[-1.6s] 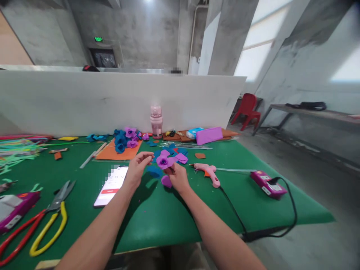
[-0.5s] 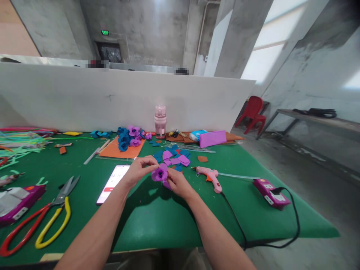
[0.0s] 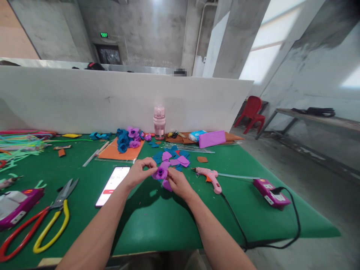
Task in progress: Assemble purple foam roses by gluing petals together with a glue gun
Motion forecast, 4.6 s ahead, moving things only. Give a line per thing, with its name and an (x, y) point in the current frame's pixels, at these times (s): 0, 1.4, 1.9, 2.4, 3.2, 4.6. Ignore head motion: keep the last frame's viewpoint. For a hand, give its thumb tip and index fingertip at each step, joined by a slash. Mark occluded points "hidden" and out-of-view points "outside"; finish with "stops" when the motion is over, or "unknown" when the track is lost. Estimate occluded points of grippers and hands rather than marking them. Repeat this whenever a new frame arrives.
purple foam rose: (161, 173) (166, 164) (165, 166) (169, 164) (165, 168) (166, 160)
left hand: (158, 169)/(155, 173) (159, 165)/(160, 163) (159, 167)/(162, 166) (153, 161)/(154, 162) (161, 167)/(160, 170) (166, 169)/(164, 173)
right hand: (167, 177)/(163, 179) (163, 172)/(162, 176) (161, 175)/(162, 179) (171, 169)/(168, 173) (171, 169)/(166, 171) (173, 168)/(170, 164)

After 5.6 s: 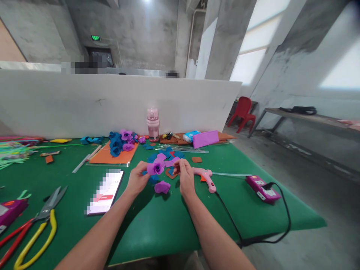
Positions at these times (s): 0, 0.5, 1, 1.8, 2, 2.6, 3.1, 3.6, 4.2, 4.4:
left hand: (154, 170)/(155, 169) (155, 172)/(157, 169) (155, 170)/(156, 168) (153, 173)/(157, 174) (155, 172)/(156, 171) (155, 174)/(158, 175) (154, 174)/(158, 175) (157, 174)/(159, 174) (161, 174)/(158, 173) (163, 178)/(161, 174)
right hand: (181, 160)/(175, 165) (165, 168)/(165, 175) (177, 161)/(174, 162) (167, 167)/(166, 167) (173, 163)/(170, 161) (166, 167)/(164, 171) (164, 169)/(163, 172) (171, 164)/(168, 164) (160, 173)/(162, 166) (156, 176)/(159, 169)

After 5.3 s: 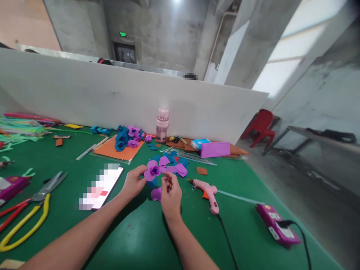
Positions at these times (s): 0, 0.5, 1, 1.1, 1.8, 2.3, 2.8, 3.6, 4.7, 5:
purple foam rose: (152, 170) (149, 166) (159, 169) (161, 170) (144, 166) (147, 167) (149, 169) (150, 169) (149, 167) (148, 166)
left hand: (150, 174)/(152, 175) (149, 172)/(149, 173) (155, 177)/(158, 177) (157, 179)/(159, 178) (149, 169)/(147, 170) (149, 170)/(150, 170) (149, 172)/(150, 173) (149, 171)/(152, 171) (148, 170)/(147, 174) (148, 170)/(149, 172)
right hand: (164, 181)/(163, 174) (171, 179)/(173, 173) (179, 177)/(178, 172) (179, 177)/(178, 173) (157, 187)/(151, 183) (173, 165)/(170, 168) (181, 168)/(184, 168) unknown

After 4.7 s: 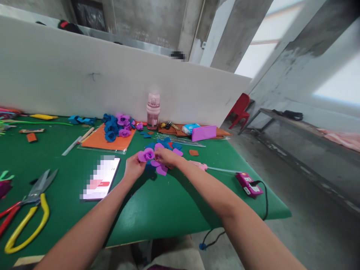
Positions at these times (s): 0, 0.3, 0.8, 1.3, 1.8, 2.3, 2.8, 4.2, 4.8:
purple foam petal cutout: hidden hidden hidden (174, 154) (176, 149) (179, 143) (177, 151) (175, 155) (174, 163)
left hand: (147, 158)/(146, 161) (147, 158)/(147, 160) (148, 158)/(149, 159) (148, 159)/(149, 159) (149, 159)/(149, 159) (149, 159)/(150, 158) (150, 159)/(150, 159) (150, 160)/(151, 159) (167, 163)/(166, 166)
right hand: (158, 160)/(156, 161) (169, 148)/(167, 148) (173, 155)/(173, 155) (177, 158)/(174, 156) (181, 146)/(178, 146) (183, 141)/(181, 141) (178, 149)/(177, 149) (180, 150)/(178, 151) (177, 168)/(176, 168)

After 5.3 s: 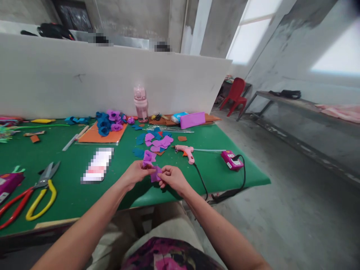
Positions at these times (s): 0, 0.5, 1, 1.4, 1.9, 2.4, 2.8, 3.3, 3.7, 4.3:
pink glue gun: (187, 151) (187, 152) (189, 157) (181, 167) (172, 173) (170, 174) (169, 174) (168, 174) (168, 173) (171, 172)
left hand: (157, 169)/(155, 171) (154, 170)/(153, 171) (152, 171)/(150, 174) stops
right hand: (155, 175)/(160, 176) (189, 154)/(193, 157) (191, 159)/(186, 161) (182, 170)/(177, 174) (172, 179)/(172, 183) (171, 181)/(169, 181) (171, 181)/(169, 180) (169, 181)/(167, 179) (169, 181)/(167, 179) (171, 179)/(168, 173)

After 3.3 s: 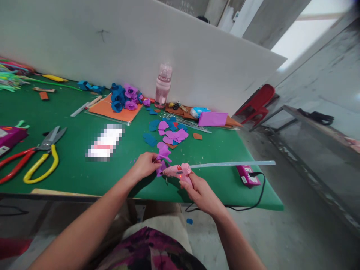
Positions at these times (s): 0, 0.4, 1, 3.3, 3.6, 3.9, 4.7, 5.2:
purple foam rose: (163, 151) (163, 150) (163, 151) (163, 151) (163, 151) (163, 151) (155, 146) (152, 122)
pink glue gun: (181, 172) (181, 171) (183, 171) (188, 170) (186, 171) (187, 170) (198, 157) (188, 149)
purple foam petal cutout: (161, 170) (161, 169) (161, 169) (162, 169) (162, 169) (162, 169) (163, 162) (163, 142)
left hand: (161, 164)/(159, 167) (161, 164)/(158, 167) (160, 165)/(158, 168) (162, 165)/(160, 167) (162, 165)/(160, 167) (161, 165)/(159, 167) (164, 157)/(158, 156) (163, 137)/(156, 136)
right hand: (182, 182)/(179, 177) (183, 181)/(179, 177) (185, 180)/(180, 171) (190, 179)/(186, 173) (187, 181)/(183, 175) (187, 180)/(183, 172) (198, 162)/(197, 165) (184, 142)/(183, 145)

